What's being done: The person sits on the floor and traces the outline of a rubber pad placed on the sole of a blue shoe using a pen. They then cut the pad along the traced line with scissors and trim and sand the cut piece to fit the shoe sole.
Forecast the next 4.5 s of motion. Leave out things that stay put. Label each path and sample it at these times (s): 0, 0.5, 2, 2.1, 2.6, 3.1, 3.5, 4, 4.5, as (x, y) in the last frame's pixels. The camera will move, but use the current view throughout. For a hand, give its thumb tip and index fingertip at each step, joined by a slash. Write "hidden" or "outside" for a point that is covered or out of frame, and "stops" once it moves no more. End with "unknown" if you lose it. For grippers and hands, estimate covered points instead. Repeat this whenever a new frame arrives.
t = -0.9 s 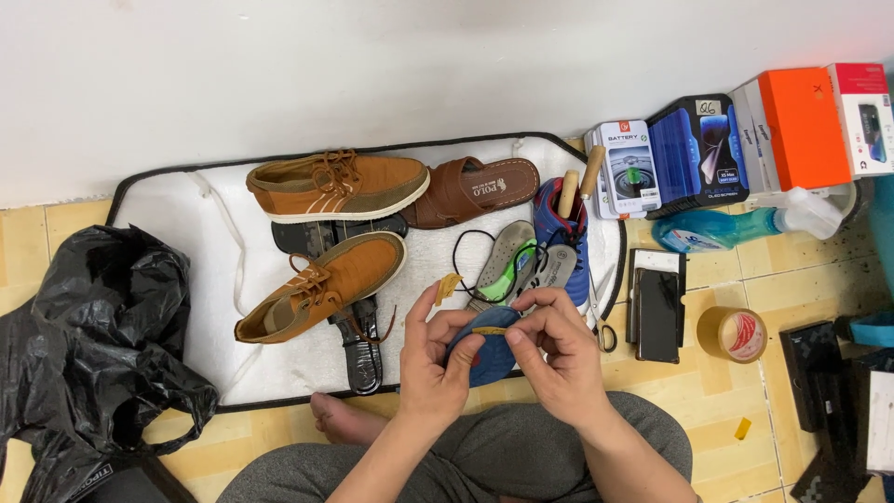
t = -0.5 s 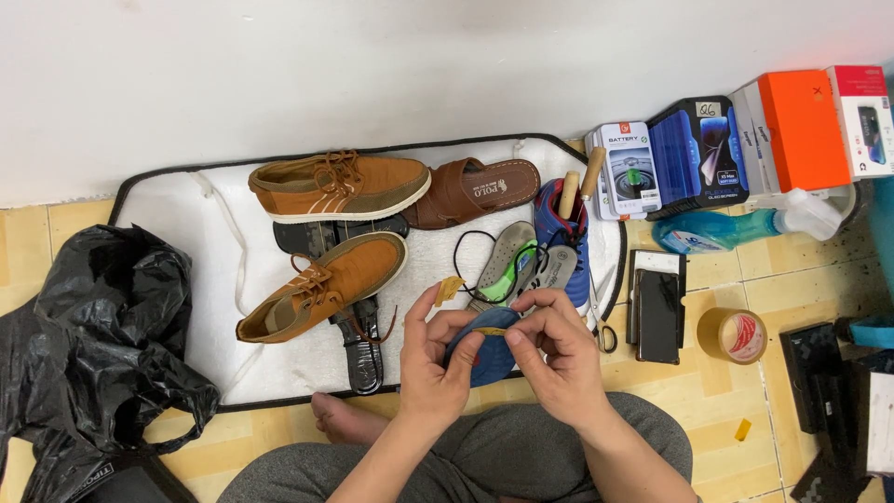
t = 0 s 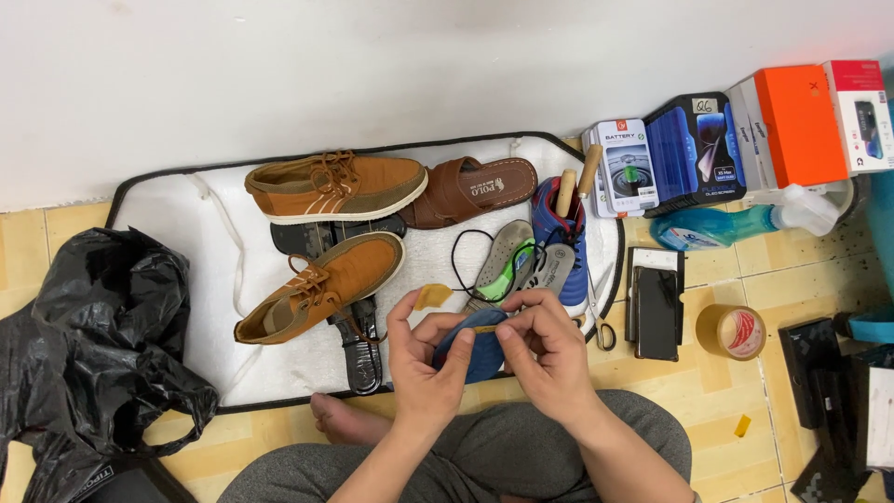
blue shoe insole: (475, 348) (474, 346) (475, 359) (474, 356) (480, 352) (491, 453) outside (472, 338) (455, 335)
yellow-brown tape piece: (433, 296) (417, 295) (421, 299) (419, 296) (424, 289) (422, 405) (418, 467) (408, 323) (428, 315)
left hand: (468, 339)/(423, 292) (465, 344)/(409, 296) (454, 341)/(408, 298) (453, 337)/(407, 294) (478, 343)/(410, 286) (459, 453)/(403, 399) outside/(397, 457) (431, 364)/(404, 312) (433, 327)/(423, 295)
right hand: (501, 333)/(501, 336) (481, 342)/(497, 335) (491, 332)/(493, 343) (498, 325)/(492, 339) (498, 322)/(491, 338) (540, 475)/(519, 469) outside (501, 310)/(492, 314) (468, 296)/(447, 295)

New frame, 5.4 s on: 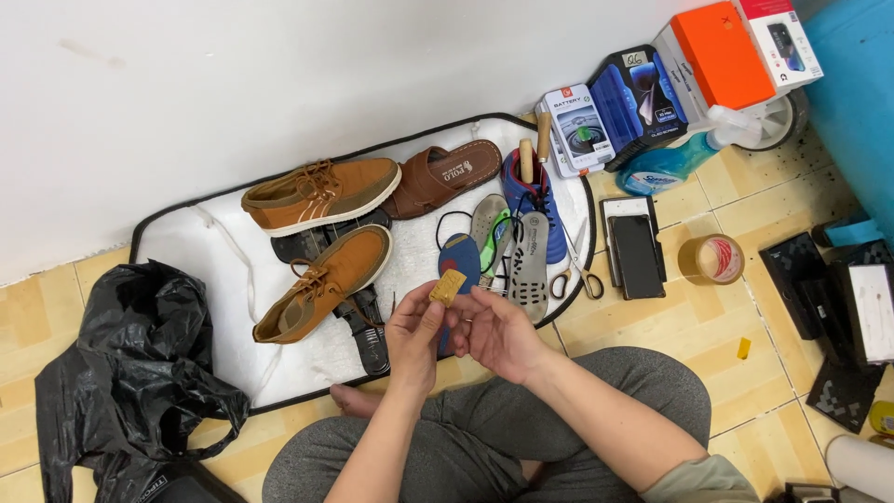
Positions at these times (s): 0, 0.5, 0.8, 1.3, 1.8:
yellow-brown tape piece: (447, 286) (433, 296) (415, 296) stops
left hand: (443, 303)/(440, 284) (427, 297)/(433, 296) (418, 296)/(418, 292) (419, 301)/(412, 288) (409, 300)/(409, 291)
right hand: (478, 287)/(451, 302) (461, 301)/(430, 314) (454, 316)/(431, 327) (557, 283)/(578, 277) (589, 292)/(603, 293)

